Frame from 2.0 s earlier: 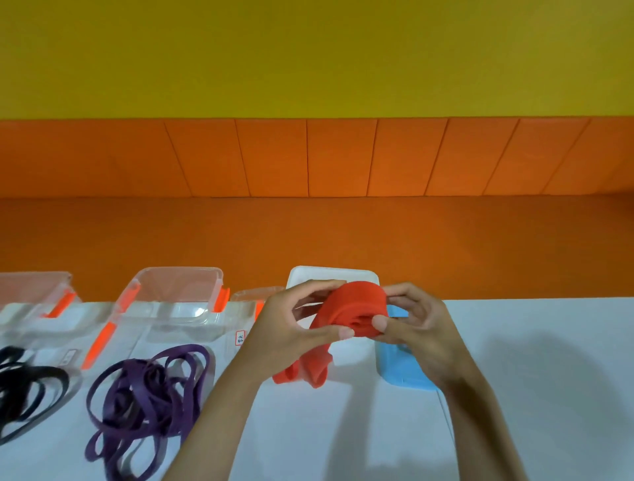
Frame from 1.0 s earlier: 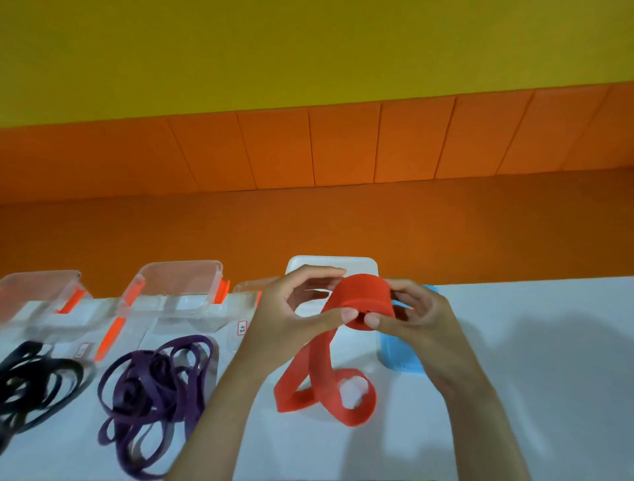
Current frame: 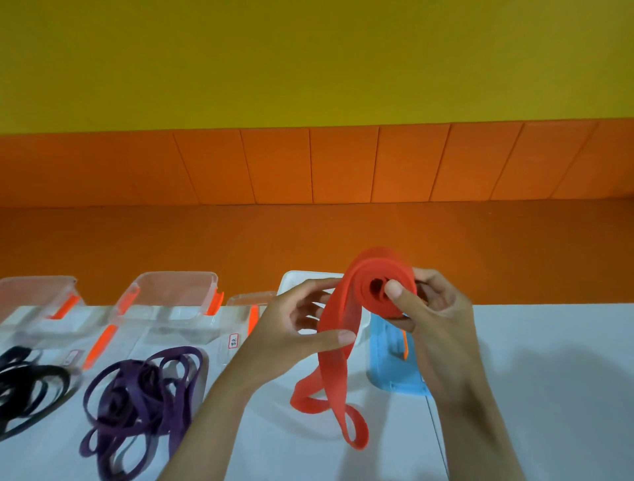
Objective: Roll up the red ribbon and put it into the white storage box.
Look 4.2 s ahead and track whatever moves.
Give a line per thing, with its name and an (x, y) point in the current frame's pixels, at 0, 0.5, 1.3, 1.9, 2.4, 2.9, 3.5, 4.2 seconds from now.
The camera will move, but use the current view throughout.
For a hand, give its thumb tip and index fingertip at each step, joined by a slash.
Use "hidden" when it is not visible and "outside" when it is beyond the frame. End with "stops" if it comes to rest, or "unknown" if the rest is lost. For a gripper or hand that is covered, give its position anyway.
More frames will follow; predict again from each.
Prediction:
red ribbon: (365, 293) (346, 255) (332, 276) (337, 313) (332, 338) (326, 338) (315, 329) (317, 321)
left hand: (352, 329)/(344, 280) (313, 269)/(318, 251) (332, 291)/(323, 263) (344, 328)/(338, 282) (339, 350)/(332, 302) (329, 352)/(324, 310) (313, 347)/(310, 314) (315, 336)/(315, 303)
right hand: (392, 280)/(393, 270) (366, 245)/(368, 238) (342, 281)/(348, 267) (349, 322)/(353, 288) (342, 354)/(362, 329) (334, 345)/(341, 318) (330, 328)/(331, 309) (320, 335)/(324, 303)

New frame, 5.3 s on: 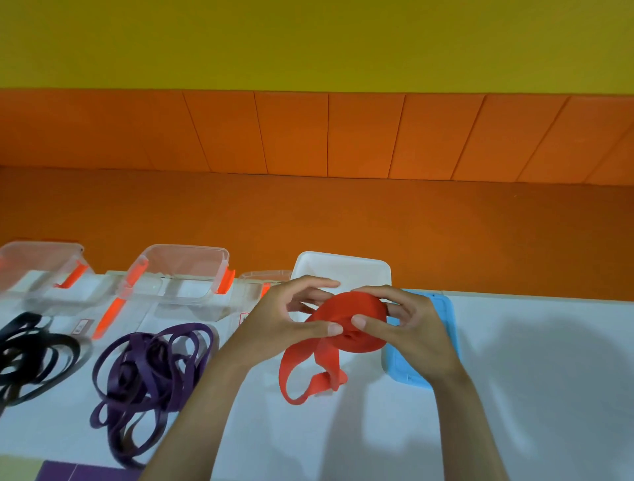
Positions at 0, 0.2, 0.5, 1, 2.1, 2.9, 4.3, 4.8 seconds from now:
red ribbon: (347, 319) (346, 315) (344, 314) (346, 311) (388, 316) (391, 321) (370, 357) (387, 348)
left hand: (342, 327)/(339, 284) (326, 346)/(316, 289) (287, 358)/(279, 345) (309, 389)/(287, 382) (267, 423)/(266, 413) (251, 412)/(267, 413) (359, 374)/(358, 335) (375, 363)/(369, 326)
right hand: (353, 316)/(356, 289) (356, 309)/(364, 283) (348, 307)/(359, 283) (352, 301)/(360, 283) (404, 305)/(410, 296) (404, 308)/(413, 300) (372, 380)/(379, 335) (393, 364)/(403, 326)

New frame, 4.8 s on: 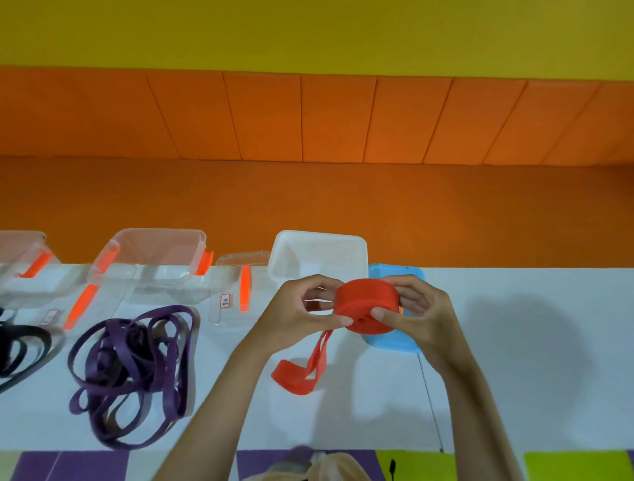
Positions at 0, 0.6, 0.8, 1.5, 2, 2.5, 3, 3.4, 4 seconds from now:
red ribbon: (365, 303) (328, 290) (319, 286) (312, 267) (306, 270) (315, 269) (320, 269) (309, 280) (330, 283)
left hand: (354, 318)/(348, 285) (324, 295)/(320, 264) (320, 287)/(313, 262) (313, 269)/(309, 240) (305, 277)/(304, 240) (309, 277)/(312, 237) (313, 278)/(311, 240) (305, 290)/(303, 258) (317, 284)/(308, 249)
right hand: (371, 317)/(378, 284) (346, 306)/(348, 282) (328, 298)/(330, 267) (324, 277)/(326, 253) (317, 279)/(318, 252) (325, 284)/(327, 256) (333, 279)/(335, 252) (317, 297)/(316, 266) (344, 291)/(347, 273)

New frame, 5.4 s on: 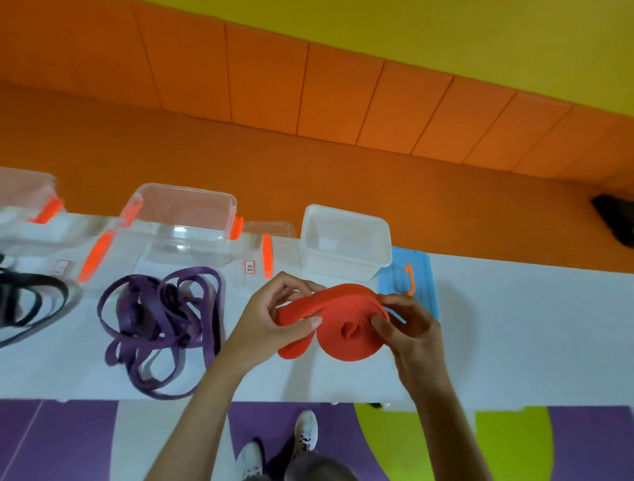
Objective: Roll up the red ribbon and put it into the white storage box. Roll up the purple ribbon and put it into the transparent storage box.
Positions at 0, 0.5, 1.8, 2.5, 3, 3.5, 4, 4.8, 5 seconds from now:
red ribbon: (348, 320) (333, 297) (357, 221) (350, 234) (342, 247) (336, 253) stops
left hand: (320, 318)/(311, 296) (297, 286)/(300, 283) (342, 217)/(334, 212) (343, 224)/(332, 224) (338, 236)/(329, 239) (330, 240)/(320, 240) (339, 236)/(336, 235) (324, 260)/(329, 253) (302, 271)/(305, 266)
right hand: (373, 319)/(377, 300) (356, 300)/(363, 287) (367, 229)/(373, 224) (360, 239)/(363, 237) (349, 249)/(356, 249) (344, 256)/(356, 254) (361, 252)/(361, 247) (371, 274)/(367, 266) (347, 275)/(343, 269)

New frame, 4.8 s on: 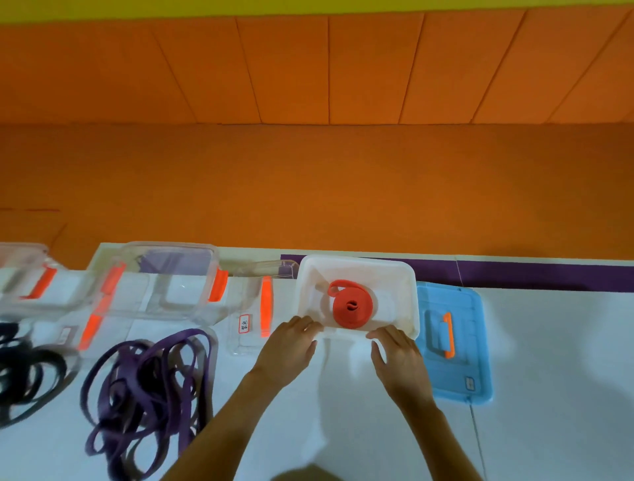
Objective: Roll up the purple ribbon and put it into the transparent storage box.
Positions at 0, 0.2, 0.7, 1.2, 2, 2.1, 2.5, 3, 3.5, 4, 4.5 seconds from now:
purple ribbon: (149, 395) (149, 395) (149, 395) (159, 395) (120, 400) (122, 398) (106, 409) (107, 391) (134, 392) (99, 410) (101, 388)
left hand: (314, 335)/(322, 321) (279, 357)/(287, 346) (149, 430)/(158, 428) (92, 446)/(114, 420) (139, 416)/(139, 402) (142, 410)/(138, 391) (133, 396)/(140, 374) (123, 403)/(110, 382) (94, 387)/(87, 368) (50, 385)/(40, 372) (67, 389)/(19, 371)
right hand: (378, 351)/(372, 342) (342, 359)/(334, 353) (220, 427)/(218, 421) (178, 444)/(191, 413) (125, 421)/(121, 407) (142, 404)/(142, 389) (154, 373)/(166, 369) (128, 378)/(121, 381) (97, 374)/(109, 369) (53, 371)/(74, 362) (61, 378)/(90, 366)

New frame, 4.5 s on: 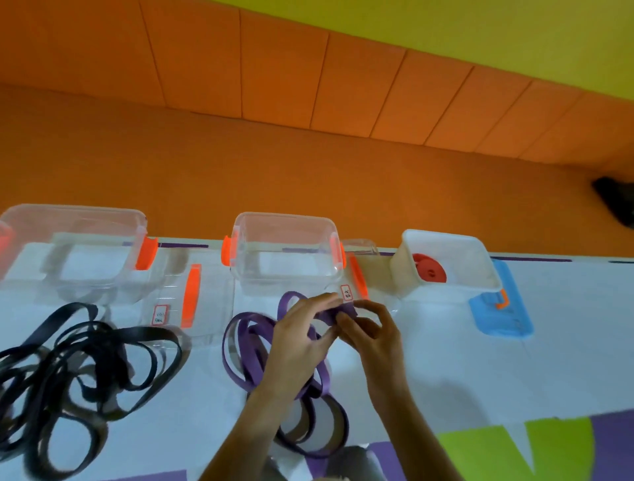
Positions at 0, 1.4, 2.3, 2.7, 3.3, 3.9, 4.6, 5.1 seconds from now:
purple ribbon: (313, 337) (283, 350) (287, 350) (275, 350) (310, 338) (312, 295) (332, 287) (333, 269)
left hand: (345, 322)/(348, 296) (289, 314)/(284, 295) (296, 308)/(288, 288) (284, 317)/(272, 303) (322, 315)/(310, 285) (315, 291)/(304, 271) (326, 289)/(325, 266) (322, 269)/(318, 248)
right hand: (340, 312)/(348, 304) (301, 319)/(301, 303) (295, 328)/(289, 316) (292, 314)/(292, 301) (334, 307)/(341, 301) (329, 295)/(325, 283) (335, 291)/(332, 279) (349, 263)/(335, 263)

